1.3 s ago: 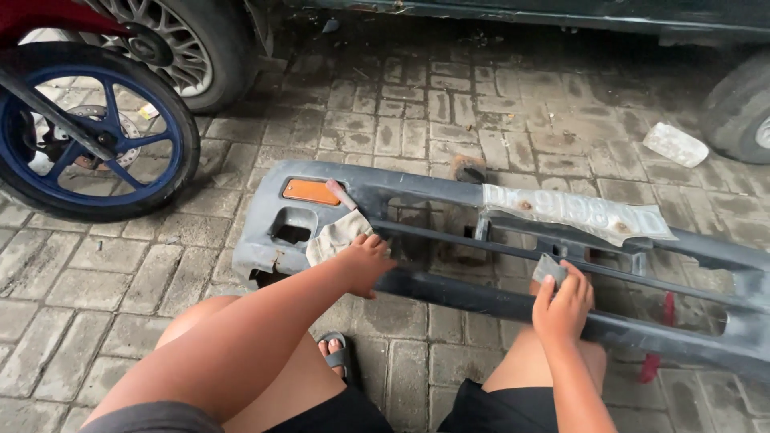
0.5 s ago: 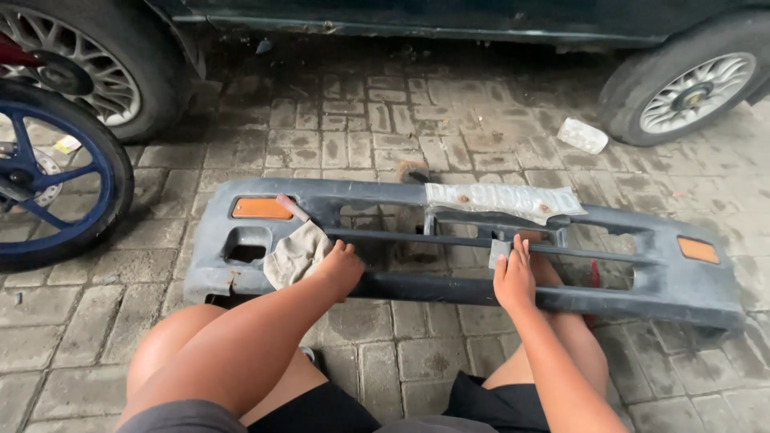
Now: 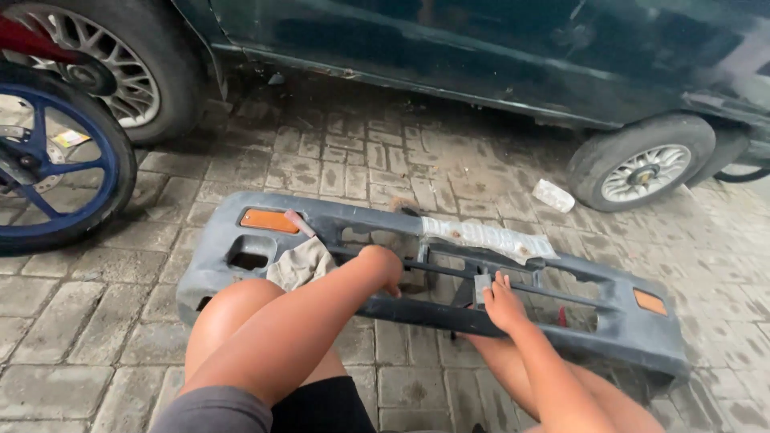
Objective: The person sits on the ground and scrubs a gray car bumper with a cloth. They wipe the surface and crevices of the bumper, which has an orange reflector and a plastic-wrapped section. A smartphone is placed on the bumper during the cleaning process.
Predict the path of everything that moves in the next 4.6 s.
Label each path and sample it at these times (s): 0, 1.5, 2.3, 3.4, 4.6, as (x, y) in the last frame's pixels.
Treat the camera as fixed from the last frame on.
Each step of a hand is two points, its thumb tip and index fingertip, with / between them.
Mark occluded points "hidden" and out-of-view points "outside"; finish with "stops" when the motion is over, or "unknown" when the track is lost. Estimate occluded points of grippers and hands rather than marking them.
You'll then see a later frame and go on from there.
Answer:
beige cloth rag: (301, 263) (329, 286) (325, 194) (434, 219) (369, 216)
small gray sandpaper piece: (482, 287) (443, 227) (315, 277) stops
left hand: (399, 296)/(385, 280) (315, 301)/(314, 282) (310, 201)/(306, 184) (405, 294)/(397, 264) (405, 291)/(395, 265)
right hand: (483, 288)/(492, 281) (456, 225)/(446, 222) (340, 248)/(330, 225) (443, 233)/(434, 229) (369, 232)/(362, 226)

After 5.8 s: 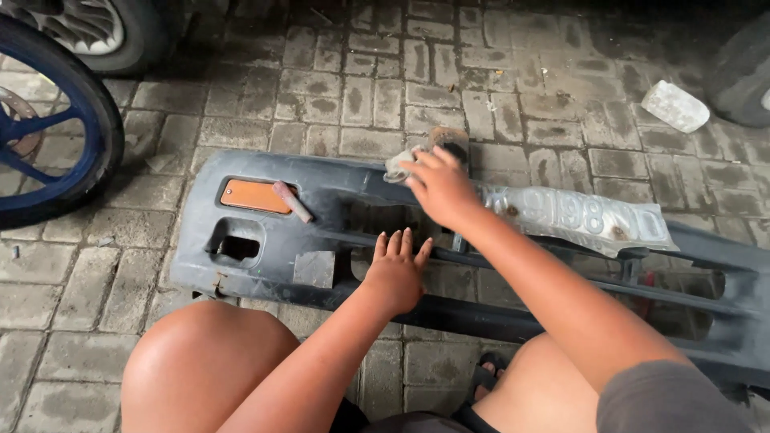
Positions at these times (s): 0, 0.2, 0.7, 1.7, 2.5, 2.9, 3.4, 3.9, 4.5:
beige cloth rag: (403, 165) (400, 183) (437, 153) (387, 188) (311, 216) (209, 170) (224, 168) (386, 212) (426, 256)
small gray sandpaper piece: (314, 268) (314, 268) (314, 268) (314, 268) (314, 268) (314, 268) (320, 286) (426, 195) (415, 175)
left hand: (423, 289)/(427, 242) (417, 284)/(426, 244) (428, 290)/(427, 241) (425, 296)/(425, 251) (297, 205)/(249, 177) (222, 179)/(214, 166) (245, 183)/(225, 160) (372, 242)/(372, 198) (397, 267)/(415, 243)
right hand: (411, 183)/(401, 166) (409, 202)/(396, 180) (445, 169)/(440, 155) (394, 209)/(377, 189) (310, 222)/(315, 177) (320, 233)/(314, 197) (341, 300)/(314, 285) (444, 210)/(433, 198) (413, 198)/(421, 169)

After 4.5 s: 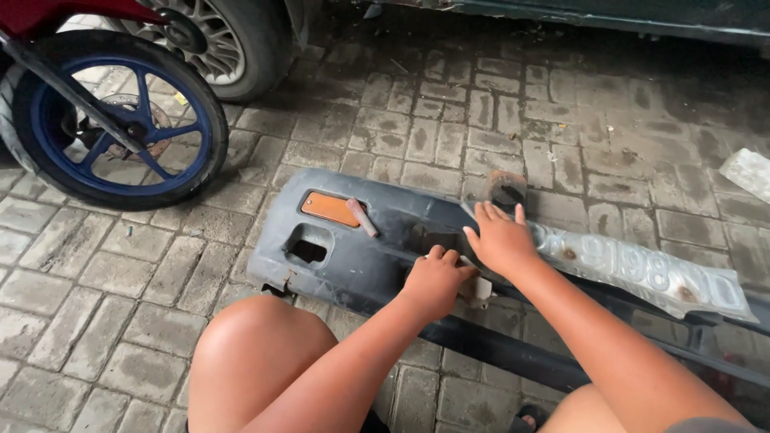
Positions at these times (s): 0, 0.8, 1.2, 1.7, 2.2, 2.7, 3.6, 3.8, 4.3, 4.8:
small gray sandpaper piece: (473, 210) (428, 208) (429, 210) (453, 193) (443, 210) (446, 205) (439, 212) (434, 209) stops
right hand: (469, 231)/(479, 206) (431, 227)/(427, 202) (431, 229)/(432, 205) (450, 200)/(457, 194) (440, 218)/(444, 199) (443, 217)/(452, 201) (438, 215)/(432, 204) stops

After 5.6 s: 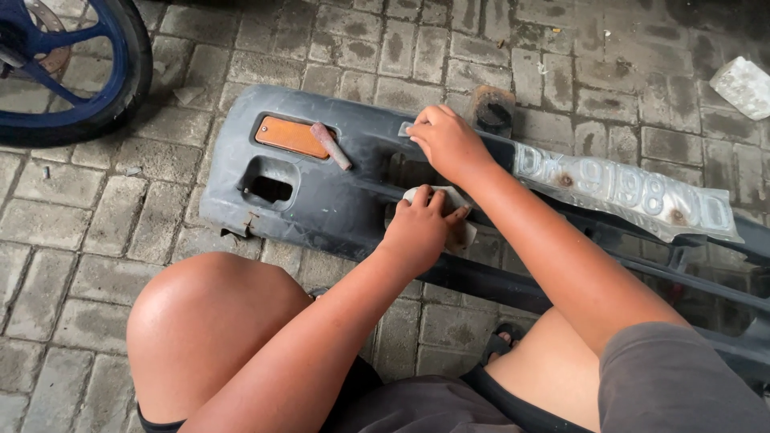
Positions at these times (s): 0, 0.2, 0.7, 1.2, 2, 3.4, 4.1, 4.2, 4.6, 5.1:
beige cloth rag: (454, 216) (454, 217) (451, 217) (452, 217) (416, 132) (466, 204) (476, 188) (463, 183) (452, 213) (457, 210)
small gray sandpaper piece: (407, 130) (410, 129) (407, 131) (420, 123) (610, 137) (530, 144) (534, 143) (525, 133) (482, 143) (428, 129)
left hand: (440, 245)/(460, 212) (441, 245)/(460, 213) (434, 237)/(461, 213) (433, 242)/(457, 215) (403, 154)/(424, 127) (441, 228)/(466, 209) (454, 203)/(463, 173) (442, 208)/(457, 174) (433, 227)/(452, 211) (437, 223)/(453, 210)
right hand: (413, 138)/(414, 138) (416, 137)/(415, 136) (416, 143)/(417, 144) (426, 131)/(426, 130) (619, 142)/(604, 138) (541, 144)/(537, 146) (538, 147)/(538, 141) (529, 132)/(526, 127) (484, 146)/(482, 140) (436, 137)/(431, 134)

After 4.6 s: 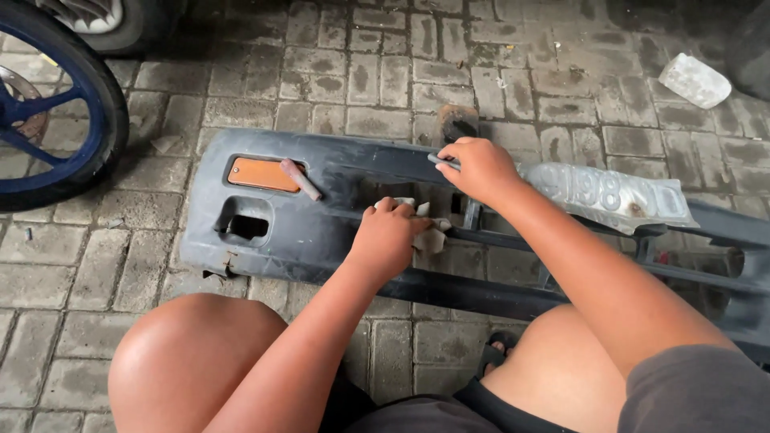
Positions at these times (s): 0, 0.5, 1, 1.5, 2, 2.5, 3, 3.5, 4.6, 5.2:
beige cloth rag: (422, 230) (427, 226) (425, 230) (422, 235) (423, 233) (427, 230) (349, 142) (465, 189) (420, 225) (412, 223)
small gray sandpaper piece: (442, 161) (390, 154) (378, 150) (373, 154) (371, 153) (378, 159) (513, 107) (535, 137) (408, 179) (403, 179)
left hand: (405, 246)/(422, 229) (409, 242)/(423, 227) (408, 242)/(423, 228) (407, 242)/(419, 232) (408, 242)/(419, 232) (409, 241)/(422, 231) (348, 172)/(351, 134) (447, 216)/(473, 186) (421, 267)/(434, 223) (427, 261)/(435, 220)
right hand: (443, 164)/(441, 158) (398, 160)/(393, 157) (383, 157)/(381, 156) (378, 160)/(379, 160) (378, 160)/(379, 161) (384, 163)/(384, 164) (527, 110)/(516, 102) (549, 138)/(538, 134) (416, 183)/(416, 178) (409, 186)/(415, 186)

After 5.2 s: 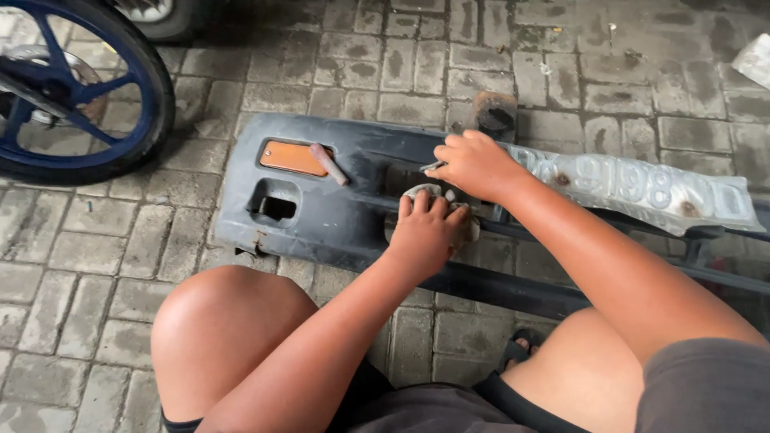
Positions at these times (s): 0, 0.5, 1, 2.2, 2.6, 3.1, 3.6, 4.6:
beige cloth rag: (438, 212) (442, 213) (441, 217) (449, 219) (448, 218) (457, 219) (497, 293) (474, 267)
small gray sandpaper piece: (431, 167) (439, 172) (447, 174) (496, 135) (492, 135) (510, 111) (632, 134) (608, 333)
left hand: (451, 252)/(462, 211) (453, 249)/(462, 211) (453, 249)/(462, 211) (453, 244)/(460, 208) (453, 243)/(460, 207) (442, 234)/(459, 209) (467, 305)/(496, 295) (473, 324)/(458, 252)
right hand: (437, 175)/(443, 175) (450, 175)/(456, 178) (458, 179)/(461, 176) (489, 183)/(493, 139) (488, 183)/(491, 145) (503, 157)/(506, 114) (621, 179)/(614, 135) (615, 369)/(592, 331)

